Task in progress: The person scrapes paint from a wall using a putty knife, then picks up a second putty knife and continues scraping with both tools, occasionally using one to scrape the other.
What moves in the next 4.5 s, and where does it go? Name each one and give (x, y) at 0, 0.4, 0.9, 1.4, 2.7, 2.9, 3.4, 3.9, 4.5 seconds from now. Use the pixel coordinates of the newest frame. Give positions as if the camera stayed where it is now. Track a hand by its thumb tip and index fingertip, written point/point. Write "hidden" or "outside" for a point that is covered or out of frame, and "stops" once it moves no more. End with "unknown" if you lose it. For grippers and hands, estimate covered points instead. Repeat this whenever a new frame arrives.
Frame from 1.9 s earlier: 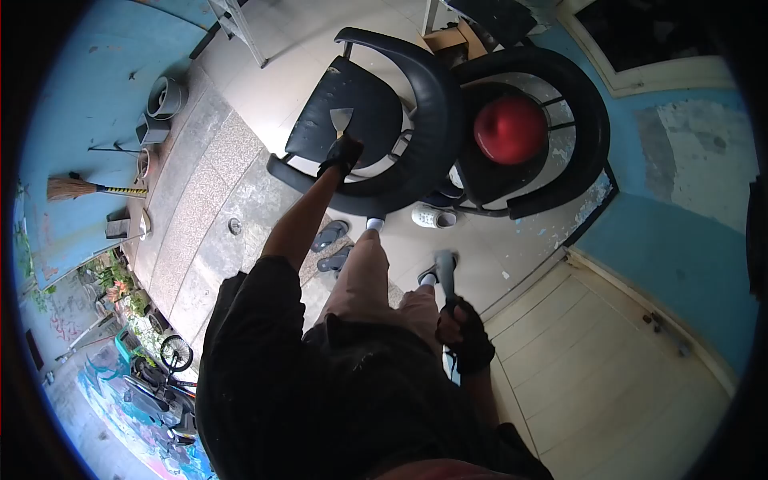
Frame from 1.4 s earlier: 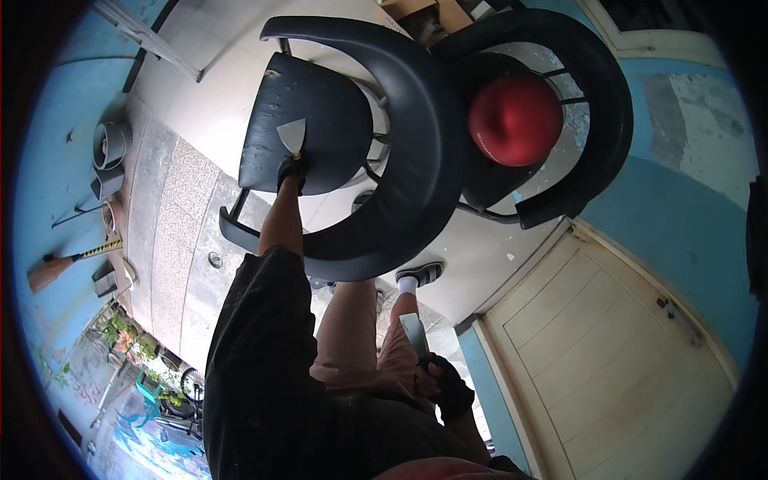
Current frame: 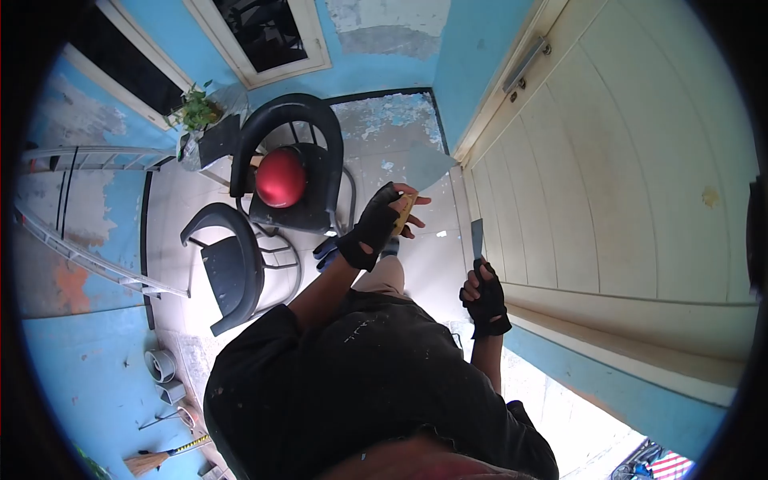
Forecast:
wide putty knife with wooden handle: (415, 188) (413, 89) (396, 30) outside (361, 70) (359, 71) (353, 64) (352, 65) (360, 64)
narrow putty knife with black handle: (478, 257) (493, 167) (467, 92) (446, 33) (370, 53) stops
left hand: (404, 197)/(413, 193) (405, 97)/(413, 99) (400, 41)/(394, 41) (382, 6)/(378, 6) (367, 77)/(364, 76) (365, 78)/(362, 77) (361, 71)/(359, 70) (359, 71)/(357, 71) (367, 71)/(363, 70)
right hand: (486, 266)/(479, 256) (498, 173)/(495, 169) (474, 97)/(472, 96) (452, 34)/(448, 35) (373, 55)/(372, 55) (373, 53)/(372, 53) (367, 51)/(367, 52) stops

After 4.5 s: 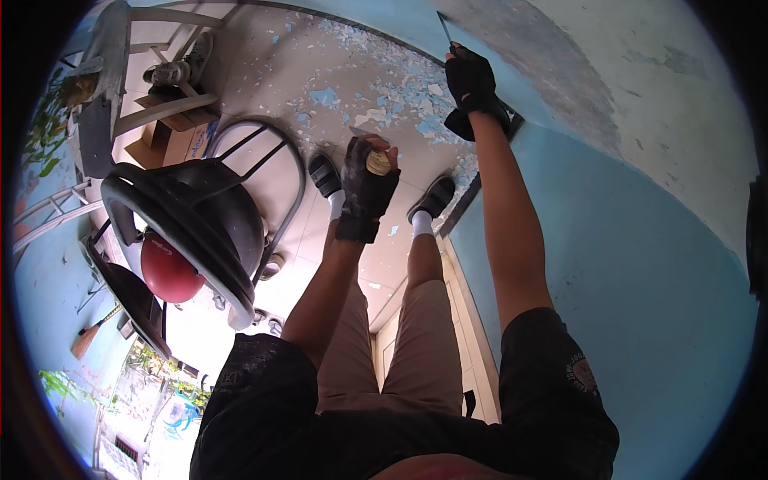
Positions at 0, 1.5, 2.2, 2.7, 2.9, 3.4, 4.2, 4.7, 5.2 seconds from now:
wide putty knife with wooden handle: (373, 152) (413, 135) (472, 126) (416, 143) (421, 151) (484, 162) (492, 167) stops
narrow putty knife with black handle: (451, 42) (523, 141) (495, 195) (439, 187) (433, 192) (442, 208) (499, 170) (555, 137) (556, 138)
left hand: (393, 151)/(382, 145) (434, 142)/(426, 133) (477, 125)/(473, 118) (417, 149)/(420, 139) (419, 157)/(423, 147) (477, 173)/(481, 169) (435, 179)/(437, 173) (446, 196)/(450, 193) (448, 192)/(451, 187)
right hand: (449, 55)/(453, 43) (517, 154)/(520, 141) (491, 192)/(490, 193) (431, 198)/(438, 188) (427, 200)/(435, 191) (442, 209)/(437, 208) (494, 177)/(495, 169) (555, 144)/(556, 143) (554, 143)/(554, 139)

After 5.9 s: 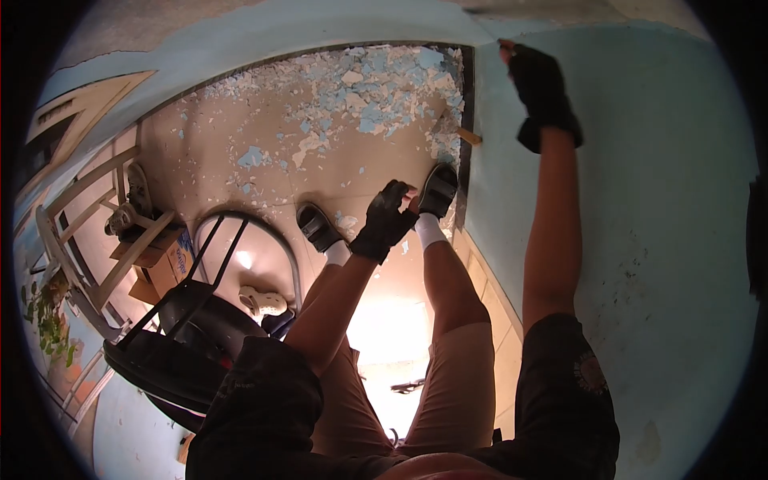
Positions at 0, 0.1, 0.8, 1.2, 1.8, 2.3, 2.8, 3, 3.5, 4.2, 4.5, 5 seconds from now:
narrow putty knife with black handle: (498, 40) (496, 32) (470, 31) (453, 18) (440, 12) (451, 34) (454, 54) (452, 49) (455, 40) (411, 33) hidden hidden
left hand: (414, 202)/(413, 194) (413, 198)/(412, 190) (412, 198)/(408, 188) (404, 158)/(403, 149) (426, 9)/(454, 21) (470, 49)/(469, 46) (462, 53)/(474, 59) (448, 35)/(460, 42) (450, 28)/(461, 33) (383, 15)/(395, 17) (317, 8)/(326, 13) (248, 25)/(257, 25)
right hand: (502, 54)/(501, 49) (503, 45)/(503, 41) (480, 45)/(479, 37) (453, 33)/(456, 20) (444, 35)/(444, 24) (463, 70)/(459, 42) (465, 73)/(460, 79) (464, 66)/(460, 81) (475, 66)/(470, 61) (413, 46)/(410, 43) (354, 26)/(356, 33) (262, 42)/(282, 45)

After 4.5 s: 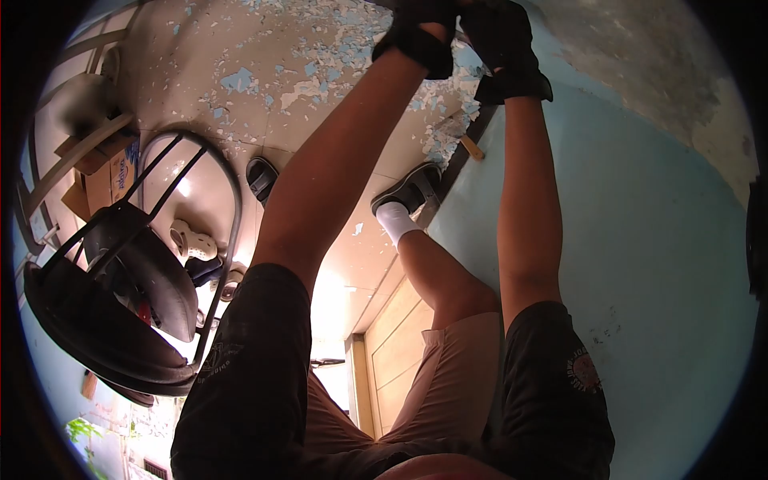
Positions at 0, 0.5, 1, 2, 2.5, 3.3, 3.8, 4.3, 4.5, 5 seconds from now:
narrow putty knife with black handle: hidden hidden hidden (356, 45) (571, 73) (567, 26) (566, 31) (529, 18) (515, 2) outside
left hand: outside outside outside (368, 36)/(376, 32) (570, 71)/(567, 68) (573, 66)/(565, 55) (574, 67)/(562, 59) (536, 56)/(530, 43) (533, 32)/(518, 30) (512, 23)/(511, 15)
right hand: outside/(454, 3) outside outside (370, 117)/(371, 77) (578, 133)/(562, 95) (581, 92)/(569, 65) (569, 90)/(561, 60) (539, 62)/(532, 44) (520, 55)/(509, 40) (509, 32)/(497, 25)

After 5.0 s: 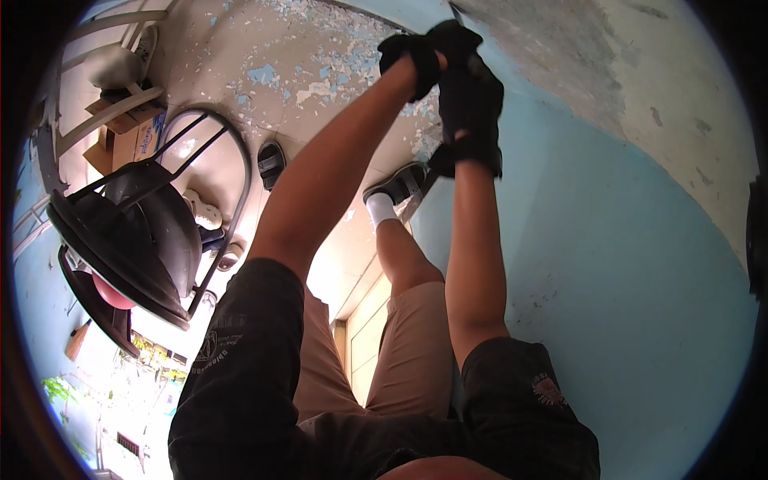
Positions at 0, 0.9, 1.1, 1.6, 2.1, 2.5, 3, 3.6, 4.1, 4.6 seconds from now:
left hand: (470, 48)/(472, 41) (446, 35)/(446, 29) (445, 30)/(444, 25) (426, 25)/(423, 22) (414, 13)/(409, 12) (401, 8)/(392, 7) outside outside outside outside
right hand: (449, 57)/(446, 51) (419, 54)/(417, 45) (416, 45)/(414, 34) (397, 42)/(394, 33) (380, 19)/(371, 14) (364, 17)/(367, 19) (347, 14)/(341, 9) (367, 41)/(359, 8) outside/(339, 0) outside

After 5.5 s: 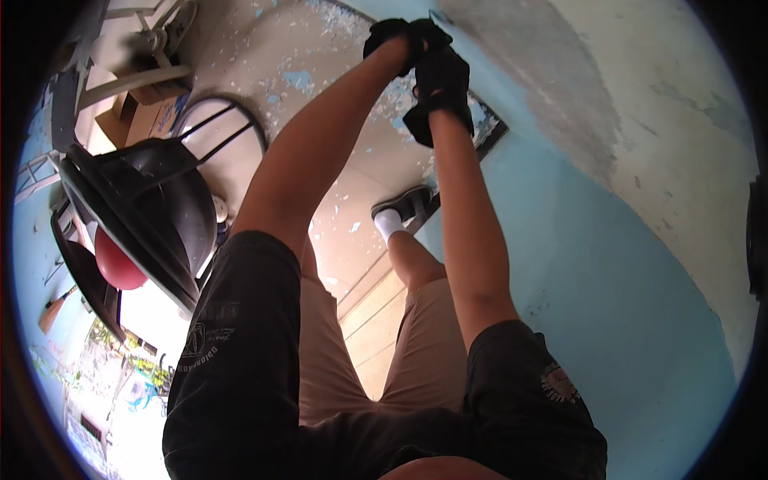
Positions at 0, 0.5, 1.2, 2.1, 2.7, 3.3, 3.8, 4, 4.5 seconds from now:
narrow putty knife with black handle: (437, 34) (470, 188) hidden hidden hidden hidden outside outside outside
left hand: (447, 47)/(442, 50) (404, 241)/(411, 199) outside unknown
right hand: (413, 47)/(425, 52) (461, 231)/(475, 187) unknown

